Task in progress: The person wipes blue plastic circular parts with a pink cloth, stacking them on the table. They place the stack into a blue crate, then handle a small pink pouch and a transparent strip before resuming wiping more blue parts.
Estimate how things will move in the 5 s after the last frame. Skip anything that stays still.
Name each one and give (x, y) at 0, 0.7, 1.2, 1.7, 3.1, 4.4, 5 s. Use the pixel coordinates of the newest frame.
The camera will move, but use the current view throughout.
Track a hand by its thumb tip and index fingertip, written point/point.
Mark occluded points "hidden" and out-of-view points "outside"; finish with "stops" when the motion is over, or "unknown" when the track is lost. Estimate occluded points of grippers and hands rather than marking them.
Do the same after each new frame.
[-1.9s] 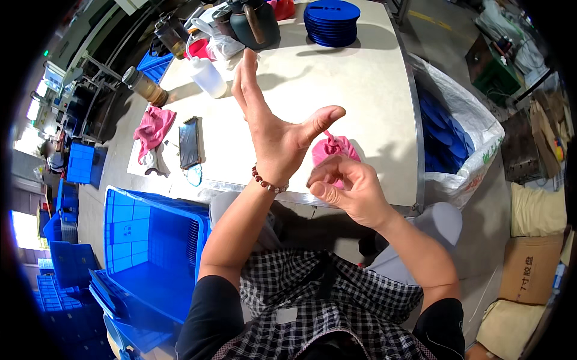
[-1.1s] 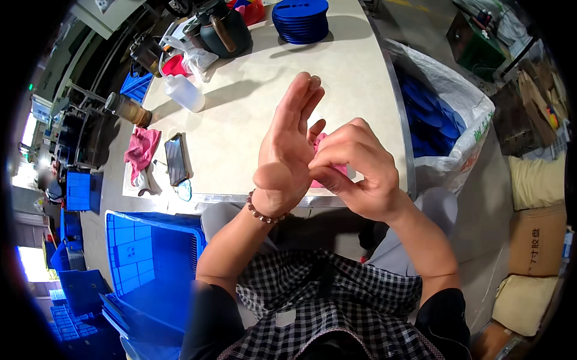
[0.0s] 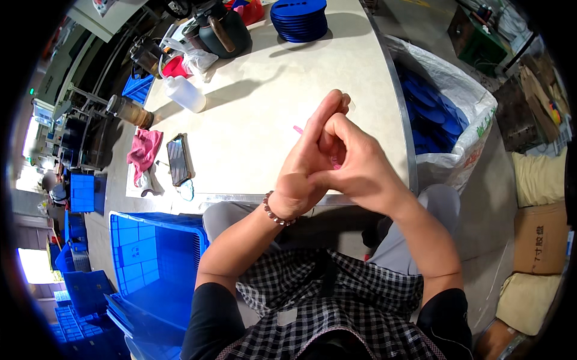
transparent strip: hidden (305, 167) (305, 166) (239, 173) (304, 148) (301, 147) (291, 148)
left hand: (273, 190)/(334, 95) (341, 132)/(295, 93) (327, 121)/(317, 106) (192, 151)/(329, 103) (326, 123)/(266, 69) (319, 117)/(262, 77) (339, 132)/(310, 96)
right hand: (303, 181)/(324, 148) (305, 187)/(302, 168) (309, 188)/(304, 169) (387, 113)/(368, 95) (324, 160)/(321, 165) (297, 157)/(308, 159) (299, 151)/(318, 116)

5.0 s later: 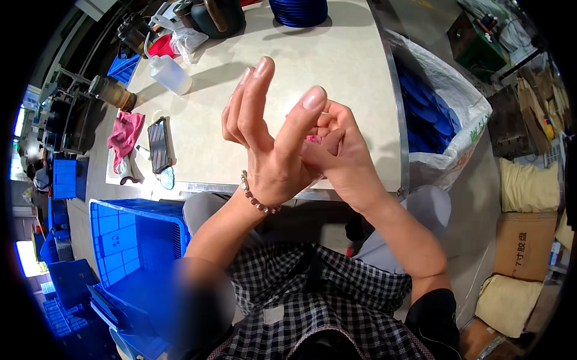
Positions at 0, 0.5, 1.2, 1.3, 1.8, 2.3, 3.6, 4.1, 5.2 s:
transparent strip: (284, 140) (275, 141) (273, 139) (273, 139) (275, 148) (280, 167) hidden hidden (319, 209)
left hand: (339, 126)/(315, 84) (302, 104)/(230, 53) (298, 96)/(226, 47) (293, 96)/(226, 50) (315, 109)/(274, 66) (302, 104)/(307, 79) (333, 138)/(337, 91) (330, 131)/(310, 68) (353, 205)/(362, 95)
right hand: (293, 144)/(313, 106) (290, 183)/(288, 160) (290, 202)/(294, 195) (288, 202)/(291, 196) (283, 182)/(289, 172) (298, 186)/(312, 178) (379, 139)/(379, 147) (368, 238)/(383, 225) (336, 191)/(360, 183)

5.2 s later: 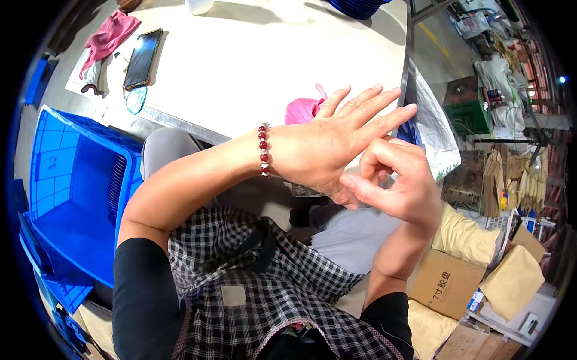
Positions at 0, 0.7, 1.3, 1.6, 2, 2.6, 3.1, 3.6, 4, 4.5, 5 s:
transparent strip: (317, 190) (306, 165) (286, 124) (310, 141) (310, 155) (319, 130) (306, 92) (312, 99) (288, 105) (305, 121) (301, 130)
left hand: (345, 197)/(412, 108) (338, 261)/(443, 118) (140, 111)/(351, 6) (218, 108)/(350, 26) (244, 136)/(343, 19) (289, 200)/outside (369, 85)/(329, 7) (360, 75)/(334, 11) (345, 40)/(344, 28) (371, 81)/(356, 62) (354, 69)/(363, 91)
right hand: (350, 179)/(374, 180) (289, 182)/(300, 174) (317, 184)/(358, 158) (300, 166)/(344, 146) (322, 165)/(340, 158) (335, 181)/(344, 157) (312, 164)/(318, 143) (315, 172)/(315, 173) (330, 133)/(337, 134) (312, 148)/(321, 148) (324, 167)/(323, 136)

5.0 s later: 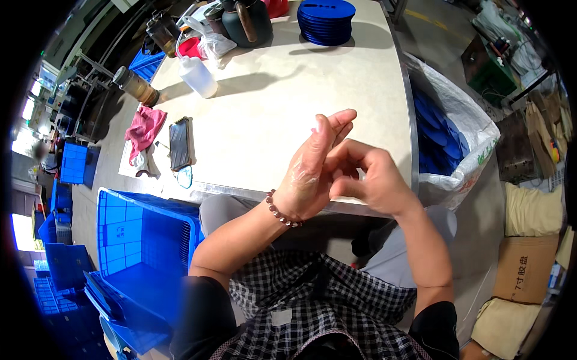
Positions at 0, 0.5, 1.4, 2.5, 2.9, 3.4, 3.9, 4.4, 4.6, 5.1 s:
transparent strip: (302, 174) (313, 171) (323, 168) (322, 173) (324, 179) (320, 185) (332, 176) (249, 123) (244, 128) (229, 140)
left hand: (312, 112)/(350, 117) (339, 126)/(366, 138) (356, 146)/(340, 116) (363, 149)/(348, 122) (353, 157)/(346, 129) (327, 160)/(312, 137) (356, 155)/(324, 109) (254, 94)/(255, 90) (250, 97)/(251, 95) (249, 115)/(249, 116)
right hand: (323, 198)/(325, 172) (325, 194)/(325, 170) (319, 187)/(321, 156) (331, 189)/(325, 179) (369, 178)/(328, 180) (369, 155)/(322, 176) (332, 206)/(334, 148) (368, 57)/(365, 57) (388, 34)/(383, 42) (366, 10)/(347, 13)

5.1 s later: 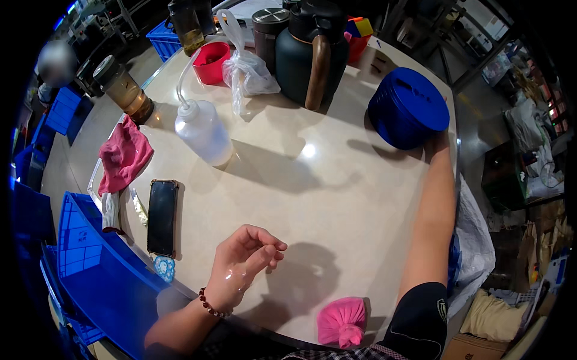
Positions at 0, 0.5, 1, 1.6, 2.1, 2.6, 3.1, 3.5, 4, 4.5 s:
pink cloth pouch: (343, 322) (343, 322) (343, 322) (343, 322) (340, 328) (337, 322) (333, 305) (366, 275) (363, 281) (424, 271)
transparent strip: (237, 275) (259, 257) hidden hidden hidden hidden hidden hidden hidden hidden
stack of blue plastic discs: (408, 108) (384, 165) (348, 259) (397, 247) stops
small stack of blue plastic discs: hidden hidden hidden (324, 210) (329, 234) (332, 258) (346, 213) (371, 194) (387, 226) (327, 285)
left hand: (273, 246)/(272, 242) (286, 233)/(281, 206) (320, 241)/(317, 219) (275, 192)/(287, 203) (282, 231)/(286, 238) (306, 264)/(299, 243) (320, 214)/(319, 206) (337, 192)/(332, 179) (354, 233)/(361, 216) (295, 283)/(298, 273)
right hand: (448, 107)/(426, 97) (427, 150)/(402, 145) (404, 205)/(376, 209) (414, 293)/(412, 276) (336, 332)/(369, 312) (333, 326)/(360, 308) (337, 302)/(355, 286) (376, 270)/(387, 256) (363, 281)/(391, 257) (425, 267)/(432, 259)

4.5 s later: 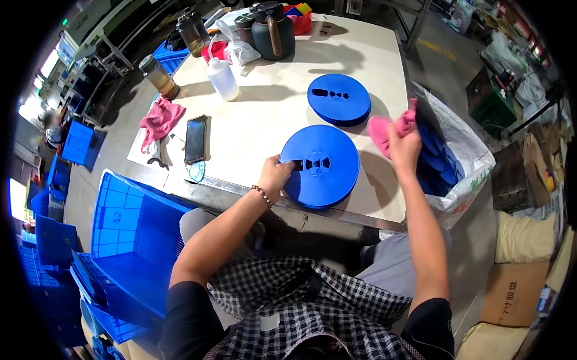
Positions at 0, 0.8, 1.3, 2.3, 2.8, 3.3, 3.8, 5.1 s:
pink cloth pouch: (389, 132) (366, 137) (332, 176) (391, 142) (357, 258) (289, 245) (304, 169) (361, 134)
small stack of blue plastic discs: (319, 166) (342, 177) (326, 148) (327, 157) (325, 145) (339, 153) (365, 161) (354, 188)
blue plastic disc: hidden hidden hidden hidden (301, 184) (297, 201) (311, 228) (295, 238)
left hand: (292, 166)/(295, 163) (318, 174)/(312, 175) (314, 169)/(319, 170) (302, 162)/(307, 164) (305, 156)/(308, 152) (329, 166)/(336, 163) (329, 168)/(338, 170) (335, 206)/(329, 205)
right hand: (385, 125)/(393, 123) (355, 141)/(370, 136) (341, 173)/(352, 164) (392, 140)/(396, 136) (356, 240)/(338, 214) (296, 234)/(298, 226) (305, 179)/(307, 171) (348, 134)/(362, 128)

